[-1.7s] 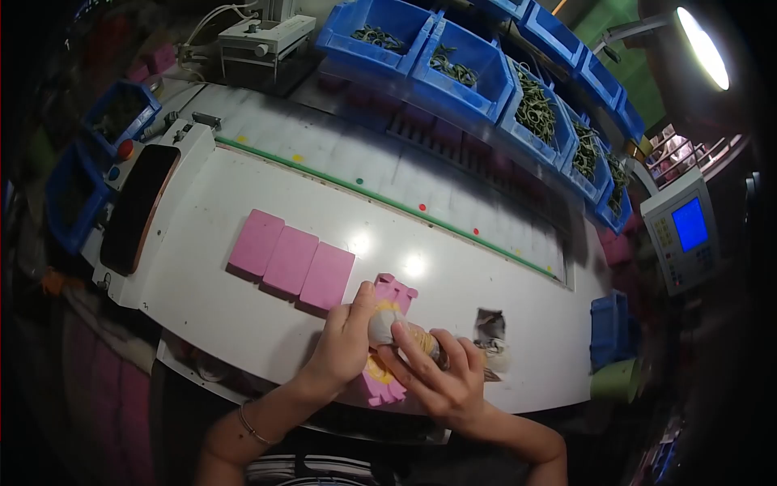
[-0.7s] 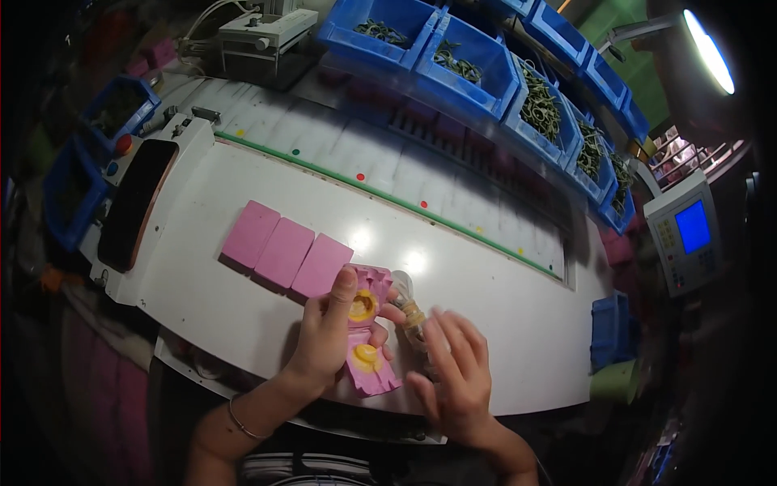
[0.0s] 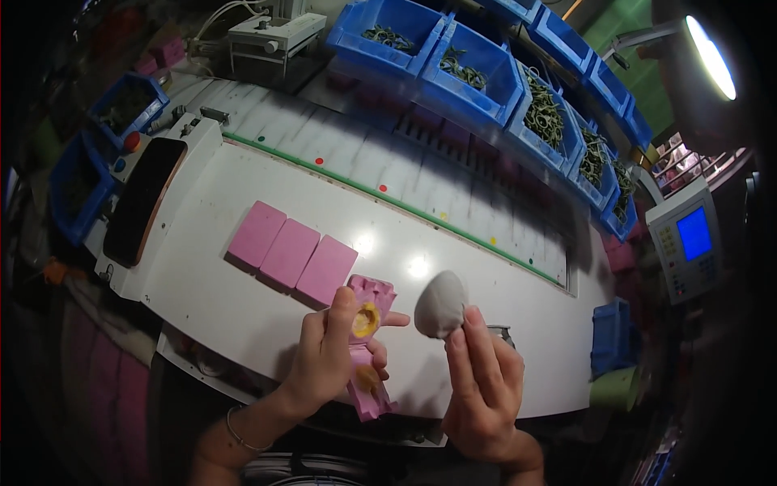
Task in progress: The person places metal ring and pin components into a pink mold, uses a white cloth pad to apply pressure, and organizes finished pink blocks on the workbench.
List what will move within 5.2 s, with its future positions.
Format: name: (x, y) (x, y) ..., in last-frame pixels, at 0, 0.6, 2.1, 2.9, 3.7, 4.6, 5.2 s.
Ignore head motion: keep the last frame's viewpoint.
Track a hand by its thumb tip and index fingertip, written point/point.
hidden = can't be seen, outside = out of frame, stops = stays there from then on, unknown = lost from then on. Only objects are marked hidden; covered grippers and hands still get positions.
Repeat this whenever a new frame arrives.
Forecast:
pink rubber mold: (367, 345) (385, 342) (414, 342) (245, 88) (273, 75) hidden hidden
pink rubber mold: (327, 270) (327, 270) (327, 270) (327, 270) (379, 290) (395, 340) (375, 348)
white tied cloth pad: (464, 330) (453, 344) (460, 341) stops
dark green ring with stem: hidden hidden hidden hidden hidden (402, 312) (391, 330)
left hand: (347, 291)/(390, 326) (351, 285)/(402, 324) (421, 368)/(434, 325) (249, 97)/(237, 86) (394, 288)/(382, 300) (394, 285)/(411, 317) (375, 282)/(402, 339)
right hand: (445, 380)/(423, 336) (448, 394)/(416, 352) (407, 371)/(422, 348) (357, 348)/(364, 310) (357, 333)/(402, 265) (411, 317)/(425, 287) (415, 328)/(414, 321)

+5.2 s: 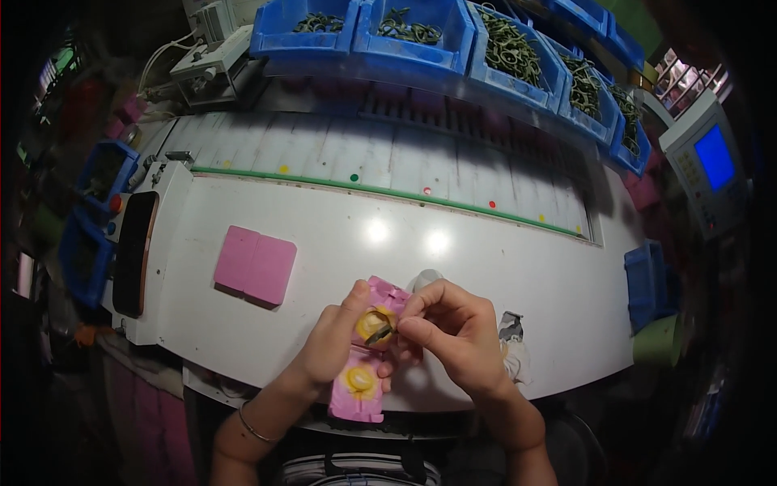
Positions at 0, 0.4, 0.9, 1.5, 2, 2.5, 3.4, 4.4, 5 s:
pink rubber mold: (368, 350) (368, 390) (376, 391) (393, 378) (342, 329) (331, 318) (355, 353) (360, 363) (304, 357)
white tied cloth pad: (476, 330) (476, 330) (476, 330) (476, 330) (476, 330) (476, 330) (420, 328) (437, 337) (413, 380)
dark green ring with stem: (379, 330) (408, 348) (400, 348) (408, 357) hidden hidden hidden hidden hidden
left hand: (356, 281)/(401, 333) (365, 344)/(400, 342) (390, 371)/(400, 358) (398, 356)/(413, 342) (365, 333)/(369, 338) (324, 293)/(351, 311) (335, 294)/(391, 314) (345, 297)/(376, 283) (345, 330)/(322, 242)
right hand: (403, 324)/(404, 316) (426, 362)/(442, 345) (424, 369)/(423, 356) (438, 365)/(448, 350) (593, 86)/(585, 79) (500, 194)/(480, 187) (401, 358)/(379, 327) (426, 365)/(405, 331) (428, 404)/(393, 361)

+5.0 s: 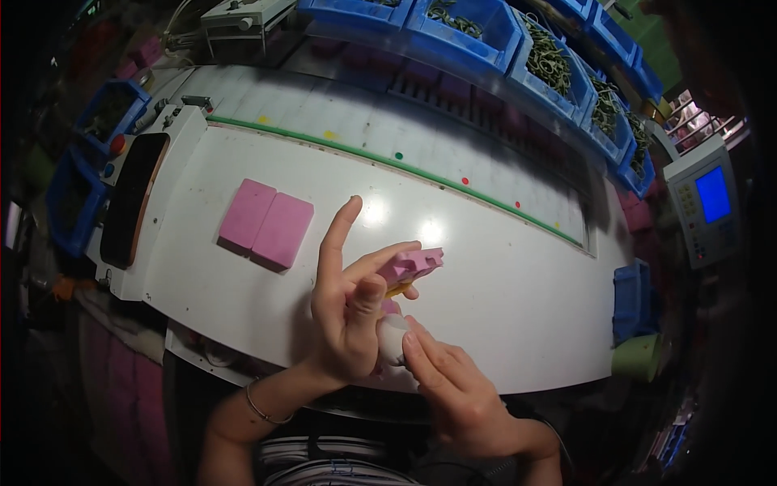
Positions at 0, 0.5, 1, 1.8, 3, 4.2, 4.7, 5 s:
pink rubber mold: (396, 298) (390, 301) (422, 308) (259, 38) (242, 32) hidden hidden hidden
pink rubber mold: (283, 230) (283, 230) (283, 230) (283, 230) hidden (371, 289) (416, 315) (404, 323)
white tied cloth pad: (419, 357) (430, 353) (463, 322) stops
dark green ring with stem: hidden hidden hidden hidden hidden (392, 304) (419, 303) (409, 304)
left hand: (381, 291)/(350, 202) (362, 282)/(356, 226) (372, 306)/(412, 271) (266, 85)/(257, 75) (371, 282)/(393, 275) (327, 252)/(388, 267) (439, 344)/(419, 279) (388, 269)/(427, 312)
right hand: (432, 383)/(409, 334) (433, 383)/(394, 326) (409, 339)/(423, 294) (381, 304)/(372, 285) (373, 325)/(400, 268) (397, 340)/(416, 318) (432, 331)/(436, 313) (410, 379)/(395, 363)

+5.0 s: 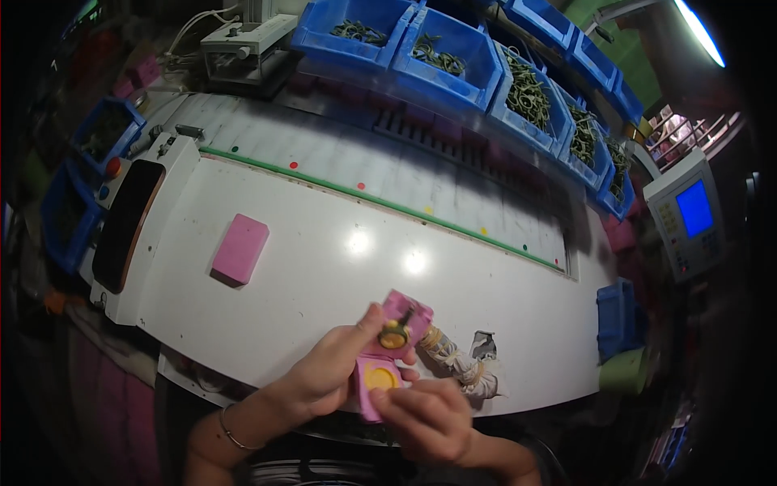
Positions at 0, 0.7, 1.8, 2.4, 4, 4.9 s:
pink rubber mold: (388, 355) (388, 372) (384, 368) (401, 357) (362, 324) (377, 350)
white tied cloth pad: (450, 356) (450, 356) (450, 356) (450, 356) (468, 311) (451, 345)
dark green ring with stem: (393, 337) (397, 358) (397, 353) (410, 364) hidden hidden
left hand: (372, 304)/(411, 343) (376, 324)/(402, 365) (386, 327)/(391, 364) (393, 318)/(401, 342) (336, 283)/(374, 316) (354, 294)/(390, 337)
right hand: (396, 406)/(382, 392) (425, 342)/(420, 326) (413, 348)/(410, 339) (438, 353)/(436, 339) (463, 351)/(446, 301) (429, 376)/(407, 351)

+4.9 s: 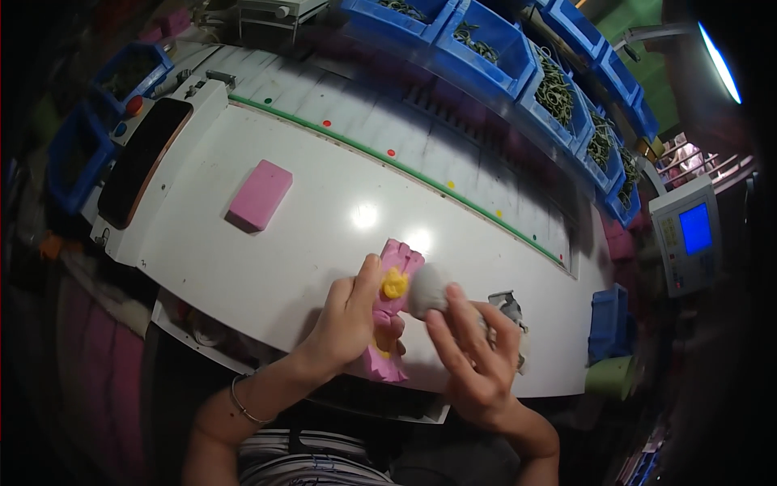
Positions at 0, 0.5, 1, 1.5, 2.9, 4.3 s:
pink rubber mold: (391, 311) (403, 322) (407, 311) (405, 303) (425, 337) (263, 46)
white tied cloth pad: (464, 315) (466, 334) (448, 327) (456, 344) stops
left hand: (373, 254)/(401, 303) (385, 261)/(413, 309) (392, 261)/(413, 284) (391, 273)/(390, 223) (393, 307)/(421, 304) (281, 79)/(261, 63)
right hand: (437, 346)/(422, 314) (439, 347)/(429, 324) (447, 355)/(427, 324) (458, 396)/(426, 338) (432, 356)/(453, 313) (375, 309)/(370, 290)

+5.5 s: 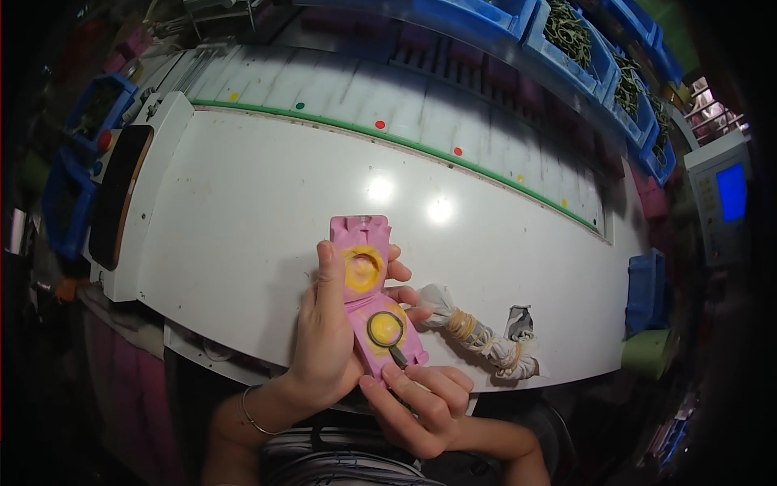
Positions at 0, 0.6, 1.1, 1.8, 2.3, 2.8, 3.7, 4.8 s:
pink rubber mold: (370, 300) (391, 321) (424, 340) (413, 357) (411, 352) (413, 387) hidden (403, 342)
dark green ring with stem: (386, 330) (392, 340) (438, 333) (412, 340) (410, 353) (414, 340) (431, 357) hidden
left hand: (317, 236)/(391, 254) (353, 341)/(360, 231) (428, 358)/(431, 291) (396, 302)/(417, 339) (398, 286)/(424, 343) (436, 359)/(444, 327) (429, 358)/(440, 339) (403, 321)/(409, 322)
right hand: (371, 399)/(372, 384) (409, 363)/(422, 347) (437, 366)/(441, 339) (424, 342)/(443, 308) (437, 354)/(435, 339) (444, 345)/(452, 328) (458, 327)/(453, 364) (655, 303)/(654, 292)

